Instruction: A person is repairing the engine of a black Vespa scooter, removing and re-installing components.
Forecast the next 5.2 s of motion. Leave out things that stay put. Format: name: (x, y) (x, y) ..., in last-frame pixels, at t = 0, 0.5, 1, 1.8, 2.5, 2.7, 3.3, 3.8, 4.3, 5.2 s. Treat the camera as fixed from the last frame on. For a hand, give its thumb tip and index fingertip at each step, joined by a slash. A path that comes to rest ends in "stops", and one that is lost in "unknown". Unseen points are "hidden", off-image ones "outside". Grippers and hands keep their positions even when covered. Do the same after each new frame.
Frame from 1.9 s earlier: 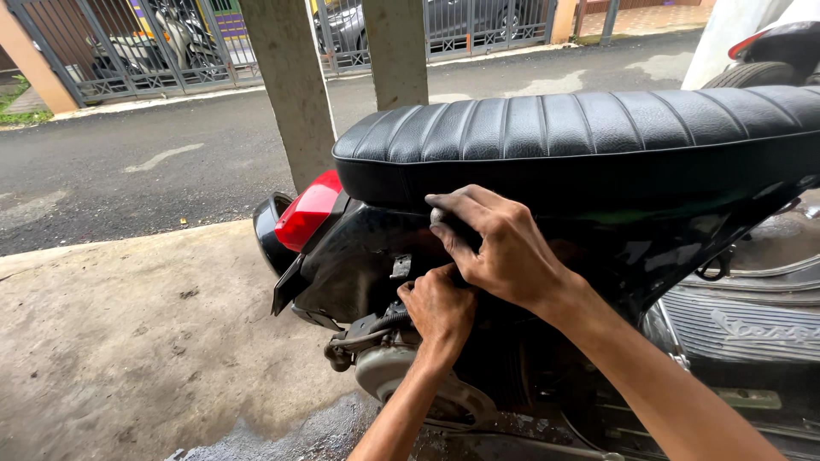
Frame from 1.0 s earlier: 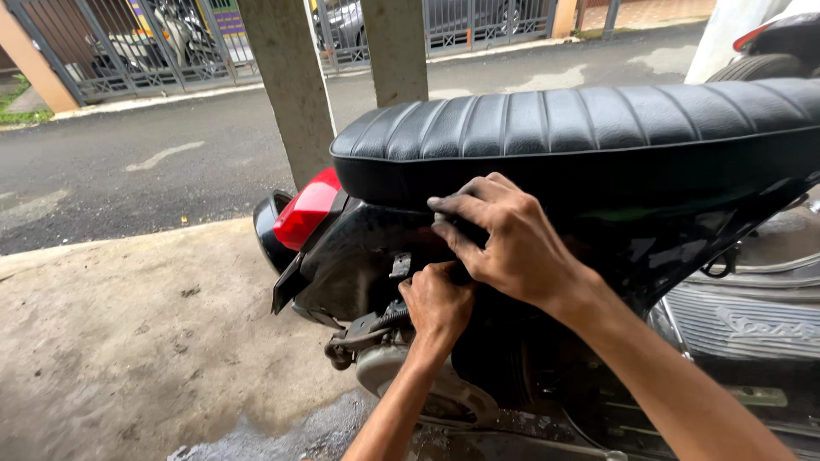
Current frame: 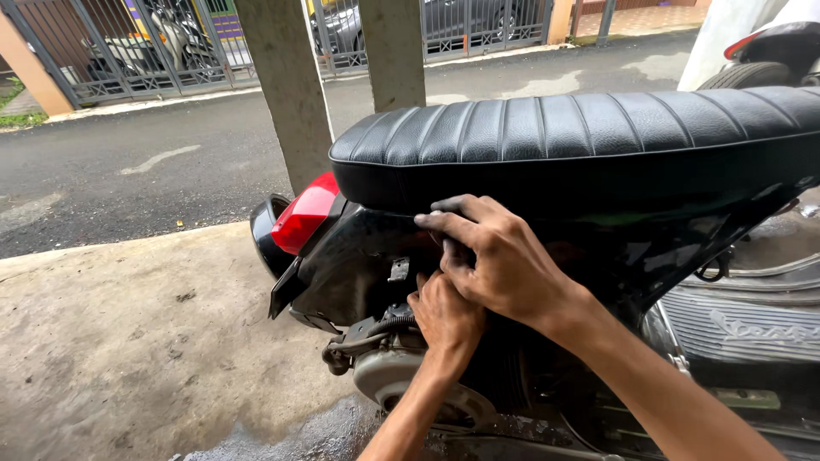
red-handled screwdriver: (454, 246) (448, 244) (490, 232) (511, 293) (511, 309) (544, 328) (481, 306) (482, 307) (537, 301) (493, 300)
dark gray carburetor air box cover: hidden hidden hidden hidden hidden hidden (461, 302) (459, 299) (472, 322) (450, 311)
left hand: (481, 285)/(472, 287) (482, 291)/(469, 285) (484, 301)/(473, 290) (481, 307)/(462, 294) (453, 296)/(445, 295) (458, 343)/(447, 338) (448, 289)/(440, 287) (444, 289)/(437, 281) (463, 335)/(439, 291) (389, 301)/(386, 321)
right hand: (444, 239)/(419, 221) (442, 253)/(424, 217) (475, 241)/(479, 188) (499, 307)/(525, 321) (506, 305)/(505, 282) (523, 334)/(539, 344) (500, 300)/(473, 285) (491, 301)/(466, 274) (508, 292)/(519, 315) (483, 325)/(493, 302)

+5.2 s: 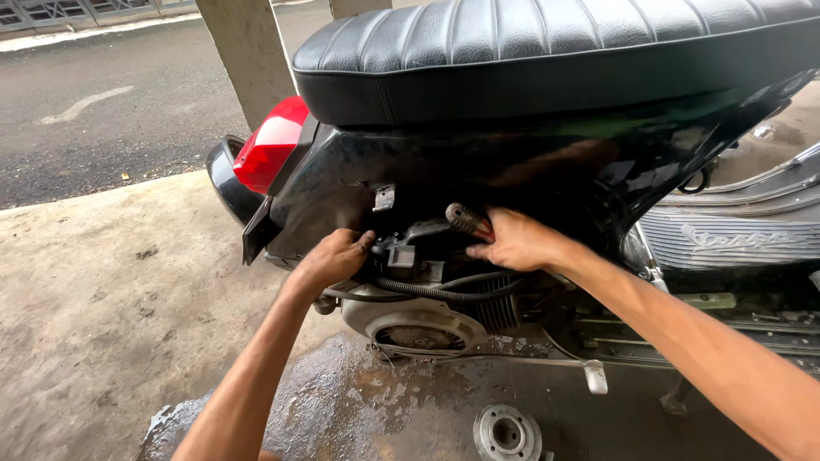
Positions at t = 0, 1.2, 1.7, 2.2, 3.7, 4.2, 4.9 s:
red-handled screwdriver: (479, 227) (603, 271) (807, 383) outside (719, 409) (627, 441) (573, 325)
dark gray carburetor air box cover: (436, 241) (501, 256) (669, 352) (785, 343) (760, 320) stops
left hand: (372, 234)/(368, 256) (456, 242)/(434, 246) (623, 390)/(589, 347) (745, 367)/(727, 327) (571, 436)/(578, 439) (503, 384)/(496, 384) (370, 275)/(372, 252)
right hand: (470, 252)/(479, 229) (565, 278)/(581, 281) (760, 389)/(782, 391) outside (693, 412)/(726, 427) (626, 455)/(628, 440) (537, 340)/(543, 317)

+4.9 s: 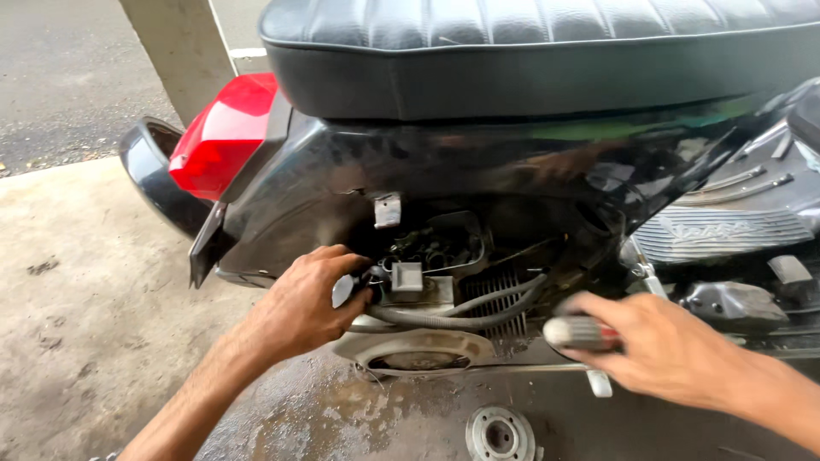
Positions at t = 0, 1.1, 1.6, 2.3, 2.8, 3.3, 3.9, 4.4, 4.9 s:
red-handled screwdriver: (602, 337) (636, 297) (595, 243) (603, 347) (536, 405) (518, 436) (523, 429) (522, 383) (519, 390)
left hand: (370, 293)/(367, 262) (591, 297)/(593, 272) (573, 265)/(558, 241) (527, 342)/(548, 316) (499, 426)/(508, 389) (416, 436)/(430, 422) outside (400, 444)/(427, 423) (454, 447)/(461, 403)
right hand: (564, 355)/(566, 327) (717, 223)/(680, 243) (625, 193)/(628, 186) (618, 321)/(577, 345) (537, 417)/(521, 368) (512, 455)/(536, 437) (516, 443)/(537, 428) (529, 391)/(530, 375) (526, 389)/(515, 364)

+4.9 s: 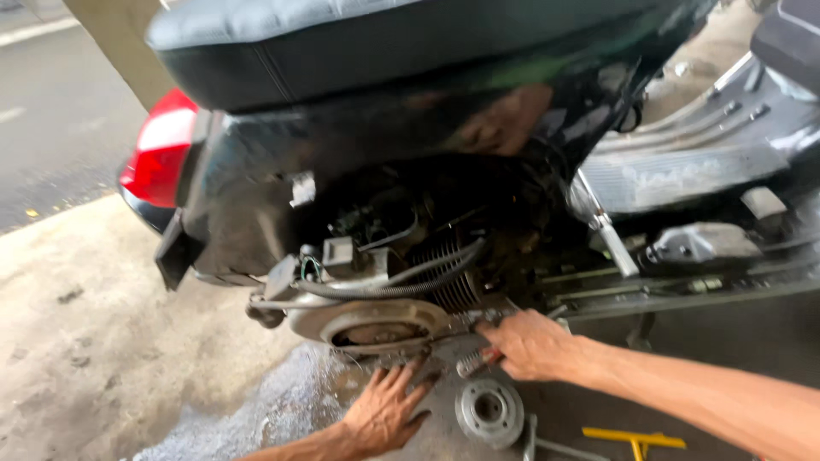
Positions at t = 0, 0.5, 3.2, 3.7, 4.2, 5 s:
left hand: (430, 418)/(436, 376) (437, 366)/(452, 367) (388, 275)/(385, 266) (342, 254)/(343, 242) (332, 254)/(329, 242) (333, 274)/(337, 279)
right hand: (496, 355)/(485, 334) (501, 348)/(478, 316) unknown

